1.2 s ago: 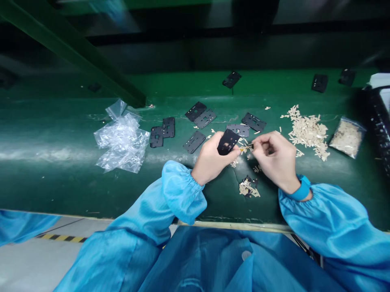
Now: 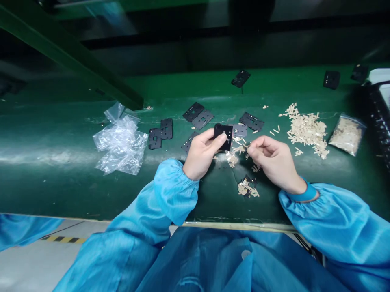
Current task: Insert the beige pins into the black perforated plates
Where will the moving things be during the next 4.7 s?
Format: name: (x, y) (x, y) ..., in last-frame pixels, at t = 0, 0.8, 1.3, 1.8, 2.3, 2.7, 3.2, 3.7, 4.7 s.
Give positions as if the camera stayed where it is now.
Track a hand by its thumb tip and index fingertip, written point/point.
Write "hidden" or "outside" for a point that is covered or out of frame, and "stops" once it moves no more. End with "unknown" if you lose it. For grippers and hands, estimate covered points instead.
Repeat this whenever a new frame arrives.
black perforated plate: (223, 137) (230, 139) (230, 144) stops
left hand: (228, 135)/(229, 131) (236, 146)/(228, 137) (234, 149)/(226, 145) (235, 149)/(228, 146) (236, 149)/(229, 145) (237, 149)/(229, 145) (238, 148)/(231, 143) stops
right hand: (245, 149)/(251, 151) (244, 151)/(249, 154) (243, 160)/(246, 162) (241, 159)/(244, 161) (242, 159)/(245, 160) (241, 159)/(245, 160) (239, 159)/(247, 161) (242, 158)/(246, 161) (244, 158)/(246, 151)

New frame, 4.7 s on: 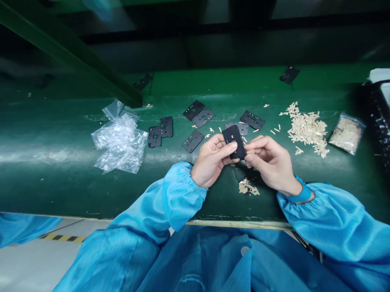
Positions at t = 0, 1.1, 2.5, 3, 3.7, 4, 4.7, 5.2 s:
black perforated plate: (234, 142) (231, 141) (225, 139) (233, 145) stops
left hand: (239, 144)/(233, 142) (238, 143)/(227, 143) (233, 139)/(222, 137) (241, 147)/(225, 147) (239, 145)/(228, 140) (239, 145)/(229, 141) (240, 146)/(232, 140) (240, 147)/(229, 143)
right hand: (245, 157)/(247, 149) (239, 154)/(241, 150) (251, 146)/(249, 144) (249, 147)/(248, 149) (256, 145)/(254, 149) (251, 148)/(250, 145) (254, 147)/(254, 149) (253, 151)/(253, 154)

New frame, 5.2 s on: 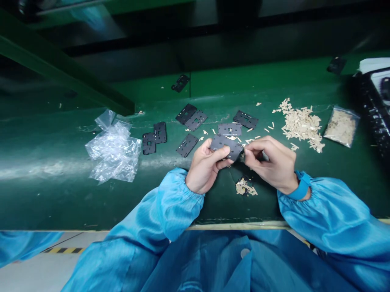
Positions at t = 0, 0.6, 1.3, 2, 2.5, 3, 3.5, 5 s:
black perforated plate: (226, 148) (223, 145) (231, 148) (230, 148) (231, 148) (245, 118) (286, 73) (286, 73)
black perforated plate: (180, 83) (180, 83) (180, 83) (180, 83) (180, 83) (180, 83) hidden (229, 157)
left hand: (233, 148)/(223, 145) (230, 145)/(221, 141) (234, 149)/(230, 144) (233, 150)/(230, 145) (233, 150)/(230, 145) (233, 125)/(226, 129) (210, 75)/(211, 75) (249, 162)/(241, 157)
right hand: (247, 152)/(247, 154) (239, 159)/(236, 157) (244, 150)/(240, 147) (243, 149)/(240, 147) (245, 149)/(239, 147) (249, 123)/(252, 127) (254, 127)/(249, 128) (249, 161)/(240, 160)

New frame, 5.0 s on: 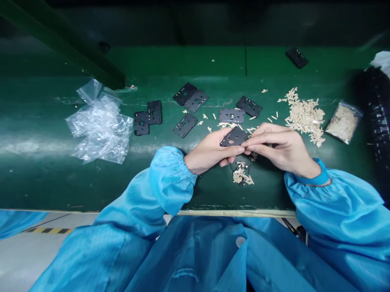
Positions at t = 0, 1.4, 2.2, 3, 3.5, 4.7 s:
black perforated plate: (234, 138) (228, 130) (225, 127) (226, 128) (227, 125) (230, 130)
left hand: (250, 149)/(242, 144) (236, 138)/(229, 129) (234, 140)/(230, 131) (238, 139)/(231, 132) (243, 147)/(233, 121) (233, 134)/(233, 130)
right hand: (250, 148)/(241, 147) (239, 140)/(241, 143) (239, 141)/(245, 142) (250, 136)/(248, 139) (241, 142)/(243, 151) (240, 149)/(246, 150)

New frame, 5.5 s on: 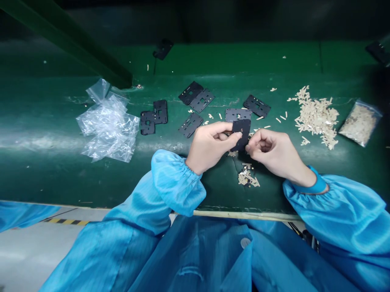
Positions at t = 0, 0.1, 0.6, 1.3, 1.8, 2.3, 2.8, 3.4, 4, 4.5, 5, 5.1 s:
black perforated plate: (241, 134) (241, 134) (242, 136) (237, 126) (242, 128) (245, 129) (246, 129) (245, 128) (244, 129) (243, 129) (295, 64) (322, 39)
left hand: (241, 136)/(241, 131) (242, 135)/(242, 131) (244, 136)/(243, 133) (237, 125)/(235, 128) (238, 128)/(238, 127) (241, 129)/(241, 129) (242, 128)/(241, 130) (244, 128)/(240, 133) (241, 128)/(240, 133) (241, 129)/(240, 131) (236, 98)/(235, 100) (233, 85)/(232, 83)
right hand: (249, 153)/(251, 151) (250, 153)/(252, 151) (245, 154)/(254, 153) (253, 133)/(255, 141) (250, 141)/(253, 147) (248, 144)/(254, 150) (251, 140)/(251, 146) (254, 143)/(253, 146) (259, 138)/(254, 144) (248, 144)/(250, 142) (275, 106)/(272, 106) (288, 99)/(279, 88)

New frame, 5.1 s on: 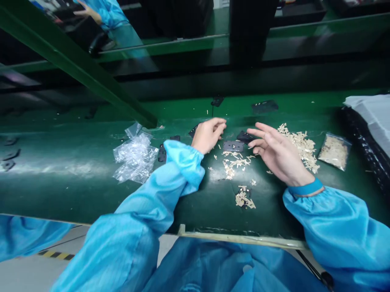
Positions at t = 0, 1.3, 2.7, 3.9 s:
black perforated plate: (217, 101) (226, 161) (226, 160) (224, 158)
small black and yellow strip: hidden (245, 184) (238, 167) (240, 165)
left hand: (227, 125)/(228, 123) (233, 161)/(233, 157) (236, 166)/(232, 160) (230, 163)/(226, 161)
right hand: (262, 137)/(258, 129) (246, 184)/(248, 183) (236, 171)/(242, 172) (241, 167)/(244, 167)

